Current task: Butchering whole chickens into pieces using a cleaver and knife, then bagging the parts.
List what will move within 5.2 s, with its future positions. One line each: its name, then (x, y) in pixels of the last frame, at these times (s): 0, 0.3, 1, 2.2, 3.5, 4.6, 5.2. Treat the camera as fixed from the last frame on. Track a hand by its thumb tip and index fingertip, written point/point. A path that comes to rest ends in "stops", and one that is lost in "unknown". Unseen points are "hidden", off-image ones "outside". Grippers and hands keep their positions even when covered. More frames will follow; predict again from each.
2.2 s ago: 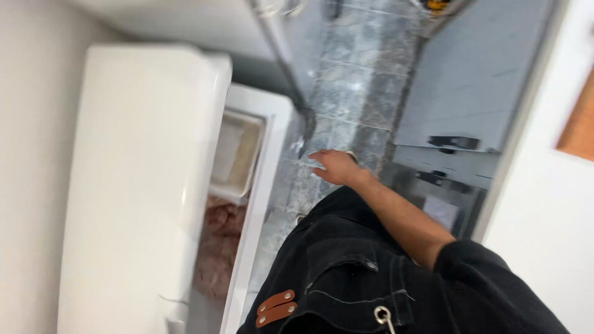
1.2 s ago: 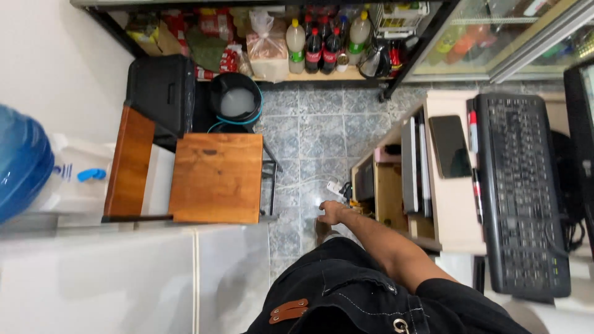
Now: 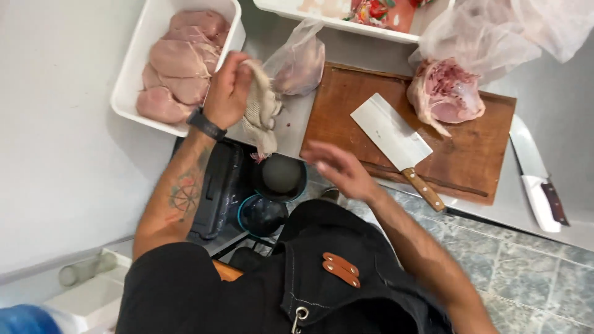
beige striped cloth: (261, 107) (301, 138) (287, 155) (258, 122) stops
wooden-handled cleaver: (396, 142) (396, 142) (396, 142) (533, 200) (568, 149) stops
raw chicken with wings: (446, 94) (446, 94) (446, 94) (442, 97) (404, 115) (406, 112) (403, 121)
left hand: (247, 67)/(251, 62) (293, 157)/(303, 119) (271, 163)/(262, 140) (446, 85)/(425, 74) (382, 134)/(376, 110) (402, 120)/(404, 117) (349, 125)/(338, 136)
right hand: (319, 167)/(308, 143) (292, 128)/(290, 138) (291, 156)/(287, 140) (566, 238)/(567, 230) (441, 138)/(452, 120) (415, 119)/(416, 94) (440, 103)/(437, 97)

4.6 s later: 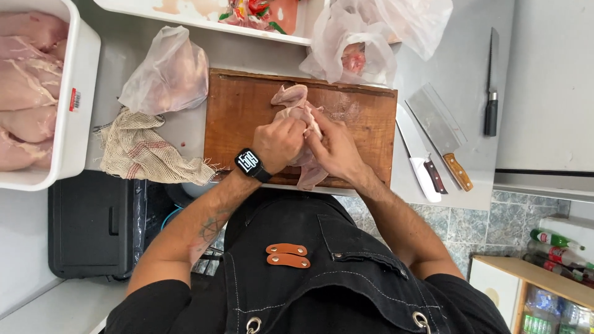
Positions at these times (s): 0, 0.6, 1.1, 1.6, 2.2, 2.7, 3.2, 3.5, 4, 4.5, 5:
raw chicken with wings: (301, 128) (301, 131) (310, 132) (301, 128) (324, 118) (363, 135) (349, 133) (342, 125) (327, 124) stops
dark-handled boning knife: (424, 158) (424, 158) (424, 158) (424, 158) (424, 158) (424, 158) (418, 152) (450, 160) (338, 169) (329, 160) (365, 160)
left hand: (300, 132)/(302, 129) (251, 140)/(242, 153) (272, 122)/(267, 127) (299, 156)/(290, 117) (300, 150)/(295, 145) (313, 158)/(308, 163) (316, 130)/(329, 108) (314, 129)/(306, 98) (299, 124)/(304, 98) (299, 127)/(304, 101) (295, 130)/(306, 101)
right hand: (308, 138)/(305, 112) (331, 113)/(328, 105) (343, 121)/(360, 103) (304, 138)/(320, 122) (303, 133)/(328, 127) (345, 133)/(350, 112) (429, 179)/(428, 166) (474, 198)/(461, 162) (352, 197)/(352, 171) (341, 179)/(331, 159) (385, 186)/(373, 165)

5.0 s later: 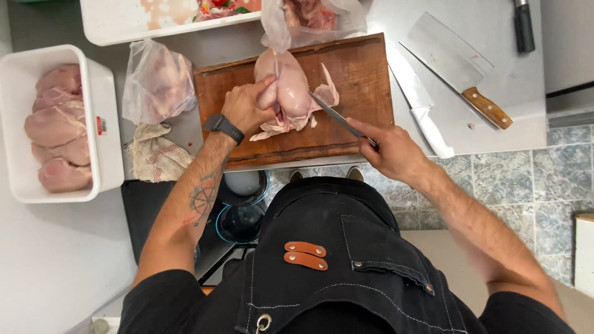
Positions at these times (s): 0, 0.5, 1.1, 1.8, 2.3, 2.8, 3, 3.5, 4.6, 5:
raw chicken with wings: (285, 88) (276, 82) (281, 99) (288, 108) (287, 96) (284, 94) (284, 92) (276, 102) (282, 106) (281, 107)
dark-handled boning knife: (343, 122) (365, 134) (318, 124) (355, 113) (346, 67) (346, 67) (346, 67) (350, 76) (272, 101) (277, 102)
left hand: (272, 109)/(275, 78) (277, 99)/(253, 77) (292, 79)/(274, 85) (308, 105)/(302, 86) (293, 118)/(289, 92) (291, 115)/(288, 95) (291, 108)/(284, 95) (272, 108)/(271, 104) (292, 122)/(270, 116) (293, 122)/(271, 115)
right hand: (365, 143)/(347, 123) (375, 164)/(367, 142) (336, 150)/(321, 126) (360, 131)/(360, 121) (298, 122)/(298, 96) (294, 103)/(299, 85) (291, 100)/(300, 88) (351, 106)/(358, 84) (293, 85)/(291, 90) (302, 96)/(300, 100)

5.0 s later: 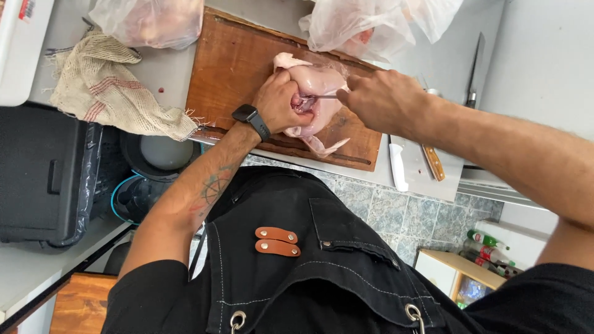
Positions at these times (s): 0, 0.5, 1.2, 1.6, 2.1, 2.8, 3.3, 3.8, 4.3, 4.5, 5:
raw chicken with wings: (312, 98) (313, 97) (312, 96) (313, 98) (306, 99) (314, 99) (314, 99) (298, 80) (294, 78) (294, 78) (301, 80)
dark-handled boning knife: (334, 96) (364, 116) (318, 116) (315, 116) (336, 104) (372, 131) (386, 132) (324, 103) (304, 96) (301, 94) (318, 108)
clear bag of chicken pieces: (148, 20) (148, 20) (148, 20) (148, 20) (148, 20) outside (146, 1) stops
left hand: (312, 117)/(293, 101) (312, 117)/(297, 96) (309, 118)/(290, 93) (314, 117)/(290, 99) (292, 110)/(284, 106) outside (288, 101)/(282, 80) (280, 99)/(291, 74) (280, 101)/(290, 81) (280, 100)/(287, 83) (296, 86)/(306, 69)
right hand: (367, 103)/(360, 105) (398, 137)/(380, 124) (333, 145)/(324, 126) (329, 143)/(322, 129) (344, 129)/(344, 110) (373, 153)/(374, 137) (376, 150)/(388, 134) (336, 137)/(333, 115) (314, 128)/(311, 104) (314, 129)/(307, 103) (338, 145)/(329, 119)

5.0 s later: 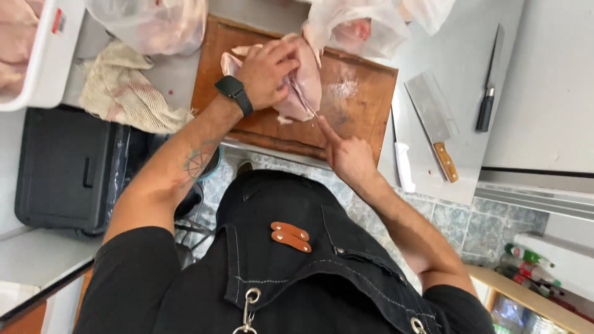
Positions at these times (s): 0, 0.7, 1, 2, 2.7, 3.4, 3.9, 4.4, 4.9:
dark-handled boning knife: (309, 106) (309, 109) (325, 111) (315, 125) (308, 115) (311, 124) (326, 159) (296, 89) (315, 101)
left hand: (286, 86)/(295, 69) (285, 87)/(309, 62) (279, 91)/(293, 69) (278, 98)/(275, 99) (285, 114)/(278, 112) (283, 116)/(277, 113) (278, 98)/(276, 95) (294, 103)/(281, 102) (295, 104)/(282, 104)
right hand: (331, 142)/(321, 117) (325, 143)/(317, 117) (340, 149)/(334, 120) (345, 168)/(332, 143) (330, 144)/(313, 122) (333, 152)/(315, 131) (344, 173)/(325, 157) (318, 122)/(302, 98) (337, 135)/(323, 105)

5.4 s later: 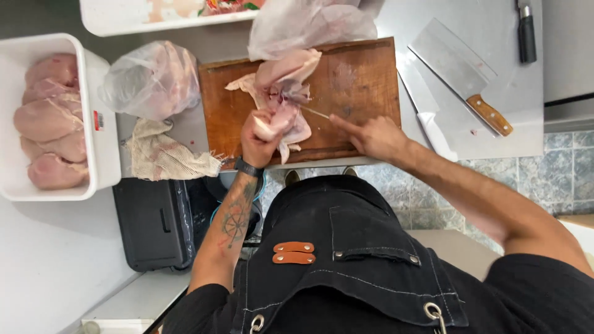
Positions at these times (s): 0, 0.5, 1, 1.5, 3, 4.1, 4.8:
raw chicken with wings: (281, 91) (280, 95) (281, 99) (287, 94) (284, 96) (284, 96) (301, 104)
dark-handled boning knife: (320, 114) (296, 98) (285, 117) (295, 131) (275, 144) (355, 136) (331, 108)
chicken breast fillet: hidden hidden hidden (276, 128) (224, 177) (53, 124) (53, 124)
left hand: (288, 128)/(272, 125) (290, 158)/(278, 146) (279, 175)/(271, 162) (288, 138)/(270, 122) (228, 188)/(215, 181) (255, 119)/(246, 96) (297, 97)/(283, 66)
right hand: (351, 135)/(329, 115) (306, 118)/(284, 103) (304, 137)/(283, 120) (321, 159)/(300, 135) (303, 169)/(285, 150) (368, 166)/(362, 136) (366, 131)/(337, 111)

